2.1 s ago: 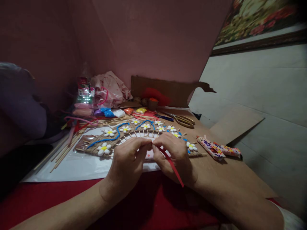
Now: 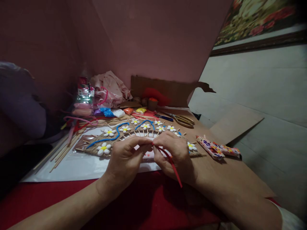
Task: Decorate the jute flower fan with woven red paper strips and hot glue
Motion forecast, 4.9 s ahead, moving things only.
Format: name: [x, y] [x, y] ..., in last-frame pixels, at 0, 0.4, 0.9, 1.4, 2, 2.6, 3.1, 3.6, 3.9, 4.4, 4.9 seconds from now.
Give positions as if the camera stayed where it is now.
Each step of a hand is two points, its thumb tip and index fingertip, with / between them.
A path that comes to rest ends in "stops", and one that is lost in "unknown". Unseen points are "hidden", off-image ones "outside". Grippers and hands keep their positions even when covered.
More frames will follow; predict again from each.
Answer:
red paper strip: [170, 160] [170, 159] [168, 158] [168, 157] [167, 156] [167, 156] [166, 154] stops

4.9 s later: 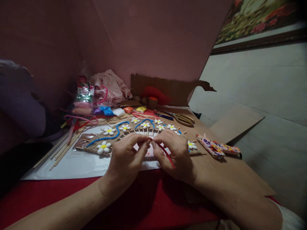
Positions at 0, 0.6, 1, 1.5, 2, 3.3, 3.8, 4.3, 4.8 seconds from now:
red paper strip: [165, 151] [165, 151] [165, 151] [164, 151] [163, 150] [150, 132] [154, 132] stops
floral-patterned hot glue gun: [215, 147] [215, 147] [215, 147] [215, 147] [215, 147] [215, 147] [215, 147] [212, 145] [223, 130]
left hand: [148, 142]/[151, 142] [149, 145]/[154, 144] [149, 143]/[153, 141] [149, 143]/[151, 141] [148, 143]/[152, 142] [147, 134]/[144, 138] stops
right hand: [155, 145]/[152, 147] [156, 146]/[152, 147] [156, 147]/[151, 147] [155, 147]/[152, 147] [155, 147]/[152, 147] [157, 134]/[155, 134] [195, 109]/[189, 111] [223, 152]/[213, 143] [218, 134]/[231, 144]

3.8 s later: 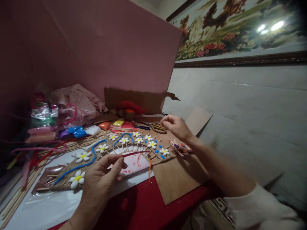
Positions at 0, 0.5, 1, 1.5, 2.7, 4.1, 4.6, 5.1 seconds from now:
floral-patterned hot glue gun: [180, 148] [181, 149] [186, 137] [182, 136] [181, 139] [180, 137] [179, 137] [182, 136]
right hand: [165, 124]/[161, 126] [189, 153]/[182, 147] [184, 140]/[193, 146] [179, 137]/[188, 145] [178, 143]/[184, 148] [176, 142]/[185, 147] [175, 142]/[184, 147] [179, 141]/[187, 146]

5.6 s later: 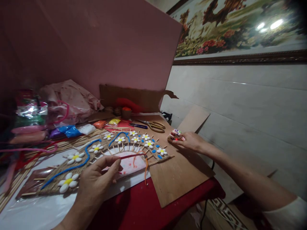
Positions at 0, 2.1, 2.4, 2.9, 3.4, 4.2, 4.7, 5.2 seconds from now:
red paper strip: [132, 155] [135, 160] [127, 161] [124, 162] [133, 152] [134, 151] [130, 152] [130, 150]
floral-patterned hot glue gun: [177, 135] [186, 177] [150, 168] [147, 168] [147, 169] [148, 169] [145, 169] [150, 170]
left hand: [123, 159]/[120, 162] [126, 163]/[126, 169] [124, 163]/[126, 167] [123, 163]/[126, 166] [124, 164]/[125, 165] stops
right hand: [172, 140]/[180, 145] [186, 201]/[182, 207] [144, 183]/[150, 204] [142, 181]/[144, 198] [141, 182]/[143, 202] [143, 183]/[143, 198] [141, 181]/[141, 189] [144, 182]/[143, 202]

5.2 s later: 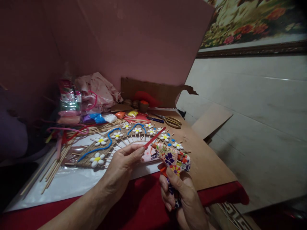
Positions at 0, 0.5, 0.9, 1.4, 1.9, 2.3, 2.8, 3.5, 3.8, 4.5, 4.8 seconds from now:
red paper strip: [154, 137] [162, 143] [165, 149] [162, 150] [162, 148] [164, 149] [165, 148] [164, 148] stops
floral-patterned hot glue gun: [172, 158] [177, 174] [175, 183] [172, 183] [176, 183] [171, 182] [176, 183] [173, 182] [178, 182] [184, 169] [182, 164]
left hand: [147, 148]/[149, 149] [151, 153]/[152, 158] [155, 157]/[155, 163] [153, 157]/[153, 162] [154, 156]/[154, 161] [153, 157]/[153, 162] [154, 157]/[155, 161] [153, 156]/[154, 161] [153, 154]/[152, 158] stops
right hand: [167, 168]/[165, 186] [168, 184]/[166, 168] [179, 192]/[172, 168] [173, 194]/[168, 169] [179, 193]/[173, 169] [172, 193]/[168, 167] [180, 192]/[173, 169] [176, 193]/[170, 169] [182, 191]/[173, 167] [173, 181]/[172, 169] [175, 177]/[180, 197]

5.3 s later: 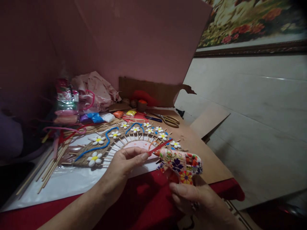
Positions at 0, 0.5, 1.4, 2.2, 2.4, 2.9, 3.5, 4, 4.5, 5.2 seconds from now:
floral-patterned hot glue gun: [181, 164] [181, 168] [180, 169] [180, 169] [180, 170] [181, 169] [180, 169] [184, 170] [212, 163] [197, 142]
right hand: [174, 183]/[168, 180] [169, 178]/[174, 196] [167, 180]/[173, 196] [167, 181]/[161, 169] [166, 180]/[162, 165] [167, 180]/[161, 163] [167, 181]/[161, 160] [172, 182]/[165, 180] [196, 166]/[191, 168] [198, 146]/[193, 137]

